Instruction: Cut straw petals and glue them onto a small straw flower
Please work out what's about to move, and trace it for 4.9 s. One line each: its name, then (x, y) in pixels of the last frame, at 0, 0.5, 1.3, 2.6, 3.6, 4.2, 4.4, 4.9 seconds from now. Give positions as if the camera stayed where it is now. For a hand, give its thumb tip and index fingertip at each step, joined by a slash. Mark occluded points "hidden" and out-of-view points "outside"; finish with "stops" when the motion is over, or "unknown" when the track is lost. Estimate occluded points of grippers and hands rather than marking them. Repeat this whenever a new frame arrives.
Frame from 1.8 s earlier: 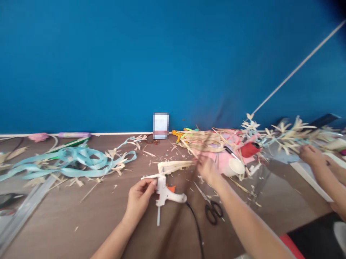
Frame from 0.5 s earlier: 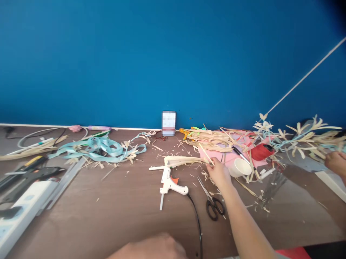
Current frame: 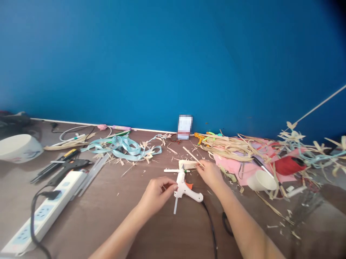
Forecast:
thin wooden stick: (193, 157) (202, 162) (205, 187) (236, 162) (218, 180) (221, 182) (219, 182) (223, 204)
long tapered straw strip: (189, 165) (205, 179) (217, 236) (210, 219) (220, 229) (220, 237) (214, 238) (201, 230)
wide pale straw strip: (188, 162) (188, 162) (188, 162) (232, 166) (248, 170) stops
left hand: (176, 185)/(179, 188) (190, 168)/(190, 164) (205, 200)/(200, 202) (191, 187)/(190, 189) (208, 188)/(206, 191) (212, 193)/(210, 199) (211, 197)/(210, 204) (210, 187)/(208, 192)
right hand: (198, 166)/(197, 167) (199, 174)/(201, 181) (197, 202)/(204, 210) (238, 174)/(239, 170) (209, 192)/(213, 197) (210, 195)/(212, 196) (213, 200)/(215, 201) (218, 220)/(218, 224)

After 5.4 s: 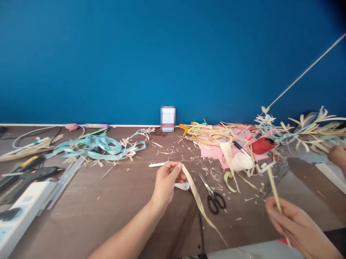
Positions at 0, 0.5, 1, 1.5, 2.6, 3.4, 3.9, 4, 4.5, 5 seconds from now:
thin wooden stick: (226, 187) (242, 184) (249, 192) stops
long tapered straw strip: (200, 204) (192, 178) (194, 168) (189, 163) (195, 167) (195, 167) (194, 166) (193, 166) stops
black-handled scissors: (212, 196) (212, 196) (213, 196) (220, 193) (219, 210) (222, 213) stops
left hand: (183, 164)/(181, 168) (186, 179)/(186, 179) (191, 184)/(189, 177) (194, 179)/(192, 176) (205, 184)/(200, 187) (207, 187)/(202, 189) (200, 179)/(197, 183) (200, 179)/(197, 182) (201, 179)/(197, 184) (204, 182)/(199, 186)

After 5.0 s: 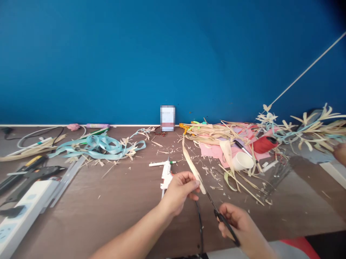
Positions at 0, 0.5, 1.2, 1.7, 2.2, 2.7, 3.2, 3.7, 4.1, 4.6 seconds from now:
long tapered straw strip: (190, 164) (194, 166) (195, 167) (212, 173) (219, 190) (217, 194) (249, 200) stops
black-handled scissors: (218, 214) (220, 214) (221, 214) (222, 213) (224, 214) (223, 213) (227, 216) (225, 216) (226, 219) (218, 213)
small straw petal: hidden hidden hidden hidden hidden hidden (198, 181) (199, 187) (198, 189) (193, 189)
left hand: (203, 181)/(198, 185) (203, 184)/(198, 187) (205, 189)/(200, 190) (201, 191)/(199, 190) (202, 188)/(199, 189) (202, 183)/(200, 186) (203, 182)/(203, 187) (204, 188)/(203, 194) (202, 191)/(202, 197) (197, 190)/(196, 196)
right hand: (215, 225)/(223, 224) (217, 227)/(226, 225) (218, 225)/(227, 225) (221, 225)/(228, 224) (222, 227)/(231, 222) (221, 225)/(230, 221) (222, 226)/(233, 225) (225, 230)/(232, 225) (225, 229)/(231, 224) (217, 225)/(223, 220)

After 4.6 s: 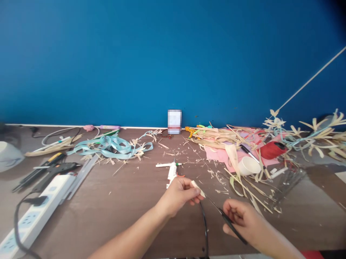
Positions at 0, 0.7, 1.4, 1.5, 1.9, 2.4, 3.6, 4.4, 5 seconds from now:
thin wooden stick: (256, 198) (256, 198) (256, 198) (256, 198) (256, 198) (256, 198) (208, 176) (171, 185) (184, 186)
black-handled scissors: (223, 214) (220, 214) (219, 208) (219, 209) (221, 218) (229, 208) (233, 211) stops
small straw petal: (198, 189) (196, 193) (198, 195) (198, 194) (199, 191) (199, 188) (203, 184) (183, 194) (192, 199)
left hand: (203, 191)/(202, 197) (200, 194)/(199, 201) (203, 195)/(201, 202) (203, 194)/(200, 200) (202, 190)/(200, 196) (201, 188)/(199, 193) (200, 183)/(199, 180) (185, 196)/(184, 199) (187, 205)/(187, 208)
right hand: (223, 227)/(229, 222) (221, 227)/(225, 218) (218, 220)/(224, 216) (218, 220)/(224, 216) (217, 225)/(225, 222) (227, 212)/(233, 213) (215, 192)/(212, 196) (183, 191)/(188, 210) (200, 188)/(212, 209)

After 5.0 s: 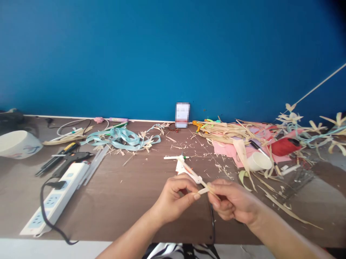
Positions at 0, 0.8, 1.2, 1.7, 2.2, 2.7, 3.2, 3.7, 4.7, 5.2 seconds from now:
thin wooden stick: (197, 178) (187, 179) (203, 184) (203, 167) (188, 186) (309, 174) (252, 184) (218, 134) (217, 133) (222, 144)
small straw petal: (204, 191) (198, 180) (208, 193) (202, 177) (202, 198) (194, 189) (226, 195) hidden hidden hidden
left hand: (199, 196)/(198, 199) (199, 189)/(200, 189) (207, 195)/(208, 201) (203, 185)/(201, 186) (202, 202)/(203, 204) (192, 195)/(191, 197) (203, 208)/(203, 211) (195, 201)/(192, 206) (194, 200)/(191, 204) (197, 199)/(193, 203)
right hand: (213, 180)/(225, 201) (199, 182)/(207, 199) (207, 189)/(220, 214) (214, 185)/(208, 181) (201, 196)/(207, 213) (267, 195)/(267, 209) (229, 198)/(230, 205) (221, 143)/(222, 142) (219, 143)/(218, 142) (221, 152)/(221, 148)

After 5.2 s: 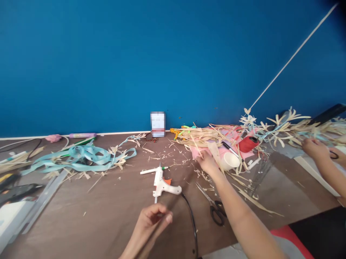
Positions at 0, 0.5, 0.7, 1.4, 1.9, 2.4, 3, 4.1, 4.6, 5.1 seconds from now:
thin wooden stick: (198, 150) (210, 154) (212, 158) stops
curled pale green straw strip: (219, 177) (219, 177) (219, 177) (219, 176) (205, 200) (200, 206) (197, 197) (197, 194) (207, 221) (227, 182)
thin green straw sliver: hidden hidden hidden hidden hidden hidden hidden hidden (242, 239) (231, 205)
left hand: (174, 215)/(170, 221) (179, 215)/(175, 221) (176, 214)/(172, 220) (193, 216)/(191, 228) (209, 198)/(210, 197) (196, 190)/(191, 182) (202, 201)/(197, 185) (199, 200)/(193, 178) (199, 191)/(196, 175) (222, 172)/(219, 167)
right hand: (198, 157)/(198, 153) (209, 167)/(209, 155) (206, 185)/(201, 181) (221, 183)/(220, 186) (214, 217)/(211, 223) (217, 227)/(216, 232) (203, 203)/(203, 205) (200, 202)/(205, 207) (223, 257)/(222, 257) unknown

